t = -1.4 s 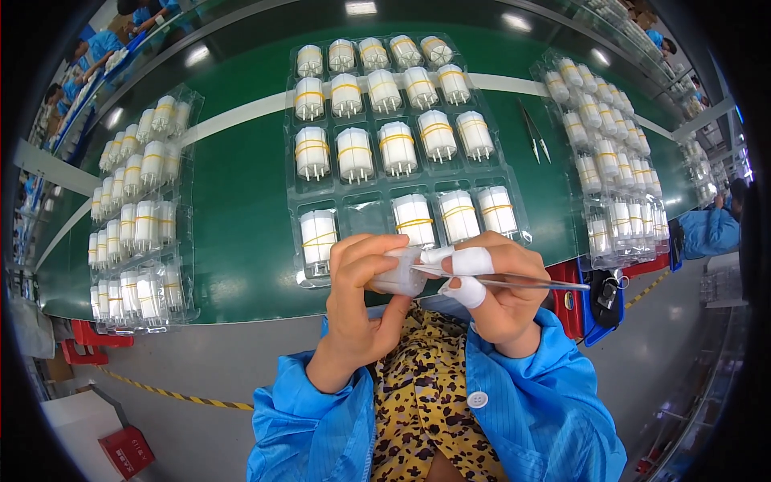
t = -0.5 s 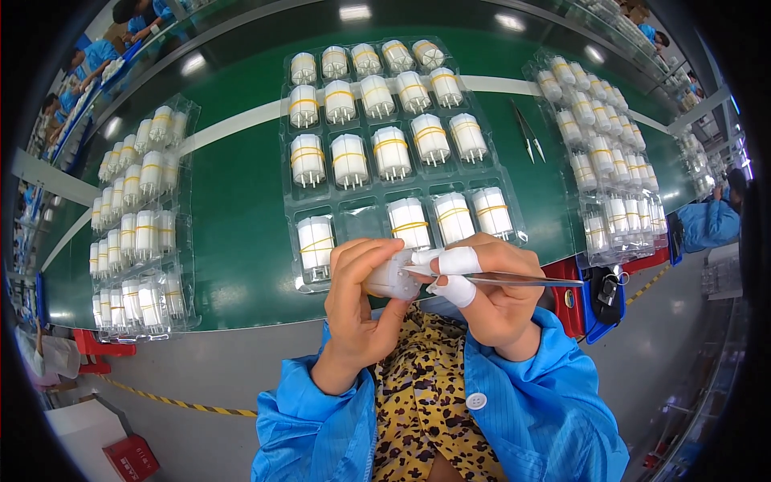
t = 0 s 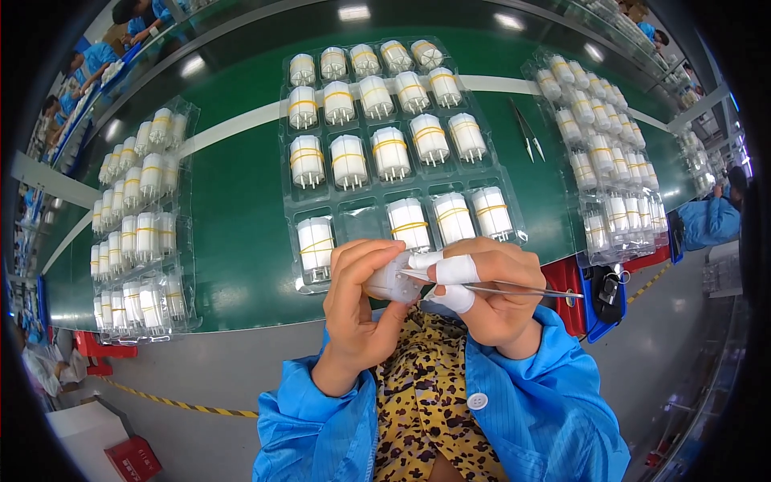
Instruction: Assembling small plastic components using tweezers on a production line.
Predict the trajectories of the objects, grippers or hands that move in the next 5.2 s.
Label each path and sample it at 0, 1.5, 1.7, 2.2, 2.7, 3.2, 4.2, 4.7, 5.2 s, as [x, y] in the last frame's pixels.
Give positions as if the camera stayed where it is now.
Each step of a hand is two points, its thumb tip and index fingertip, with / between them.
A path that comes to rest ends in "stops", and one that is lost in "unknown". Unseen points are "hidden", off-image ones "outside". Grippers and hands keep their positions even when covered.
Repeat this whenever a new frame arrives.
white cylindrical plastic component with pins: [394, 277] [394, 276] [389, 273] [395, 278] [396, 288] [397, 293] [399, 284] stops
silver metal tweezers: [492, 286] [485, 220] [498, 250] [495, 267] [498, 280] [497, 313] [469, 353] [469, 352] [479, 343]
left hand: [409, 296]/[393, 250] [410, 294]/[396, 248] [411, 298]/[389, 243] [414, 301]/[393, 246] [415, 298]/[391, 265] [410, 295]/[386, 278] [412, 294]/[389, 279] [420, 304]/[378, 283] [426, 303]/[379, 289]
right hand: [435, 288]/[434, 271] [440, 244]/[433, 227] [456, 266]/[453, 237] [438, 276]/[438, 248] [443, 286]/[449, 262] [438, 323]/[448, 301] [427, 339]/[423, 321] [418, 350]/[422, 326] [415, 341]/[428, 313]

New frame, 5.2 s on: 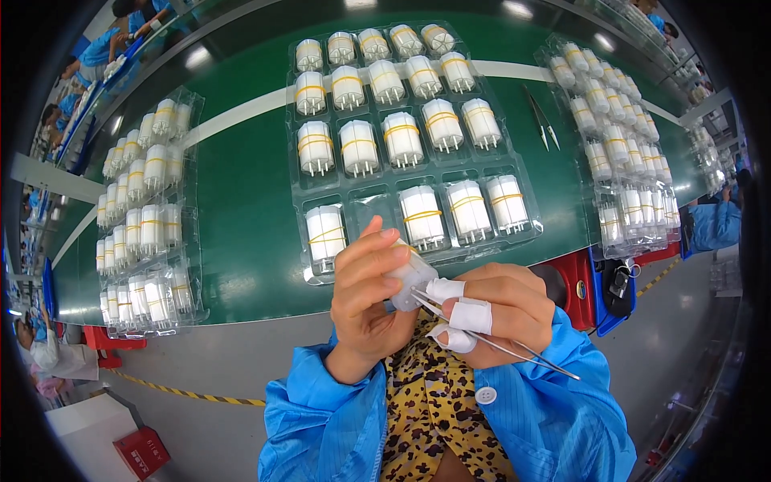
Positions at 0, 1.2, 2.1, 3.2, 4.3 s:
silver metal tweezers: [494, 339] [511, 297] [510, 287] [515, 272] [514, 268]
left hand: [439, 295]/[391, 281] [435, 285]/[392, 281] [423, 277]/[403, 280] [432, 290]/[413, 246] [425, 291]/[409, 248]
right hand: [429, 336]/[442, 307] [461, 307]/[462, 285] [458, 297]/[465, 274] [461, 286]/[464, 258] [463, 279]/[468, 253]

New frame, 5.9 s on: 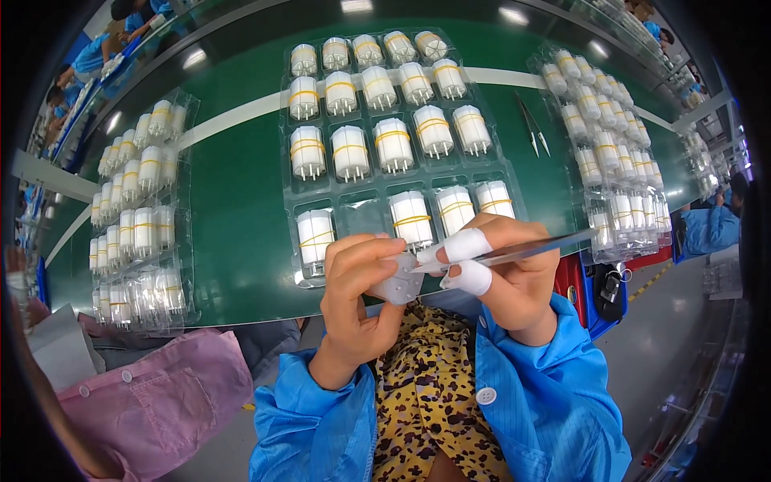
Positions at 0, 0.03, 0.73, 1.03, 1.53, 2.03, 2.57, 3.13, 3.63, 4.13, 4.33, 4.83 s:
silver metal tweezers: [504, 254] [503, 253] [508, 258] [503, 286] [495, 285] [494, 277] [497, 274] [502, 282] [504, 285] [495, 298] [497, 289] [510, 288]
left hand: [402, 283]/[391, 263] [402, 283]/[391, 264] [418, 288]/[400, 242] [412, 286]/[387, 253] [404, 285]/[386, 257] [400, 283]/[389, 254] [402, 278]/[389, 254] [390, 276]/[394, 251] [419, 286]/[392, 250] [406, 286]/[391, 253] [402, 286]/[390, 254] [426, 303]/[399, 255]
right hand: [451, 277]/[445, 254] [452, 274]/[447, 250] [454, 268]/[453, 247] [452, 293]/[454, 266] [441, 297]/[445, 269] [445, 288]/[446, 266] [447, 285]/[451, 259] [437, 284]/[439, 264] [443, 295]/[443, 269] [427, 297]/[431, 276] [428, 294]/[429, 270] [450, 303]/[453, 273]

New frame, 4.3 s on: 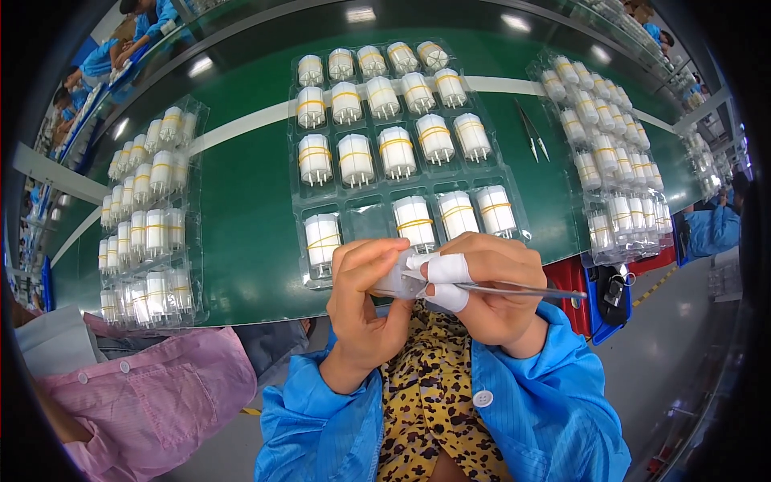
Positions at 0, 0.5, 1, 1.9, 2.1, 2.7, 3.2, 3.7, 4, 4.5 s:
white cylindrical plastic component with pins: [400, 275] [404, 287] [404, 288] [404, 285] [406, 285] [404, 286] [400, 283] [393, 283] [385, 286] [366, 287]
silver metal tweezers: [494, 287] [507, 285] [505, 301] [513, 279] [502, 298] [502, 291] [501, 286] [498, 279] [484, 288] [492, 284]
left hand: [405, 288]/[393, 255] [427, 303]/[401, 256] [423, 301]/[399, 265] [423, 295]/[397, 265] [422, 296]/[395, 260] [420, 298]/[402, 263] [412, 291]/[402, 261] [410, 293]/[390, 261] [401, 296]/[380, 265] [390, 285]/[350, 257]
right hand: [429, 292]/[429, 269] [450, 301]/[452, 272] [446, 315]/[450, 285] [462, 292]/[471, 267] [446, 304]/[452, 281] [448, 295]/[452, 276] [438, 290]/[438, 268] [436, 289]/[438, 264] [418, 297]/[418, 273] [428, 289]/[429, 256]

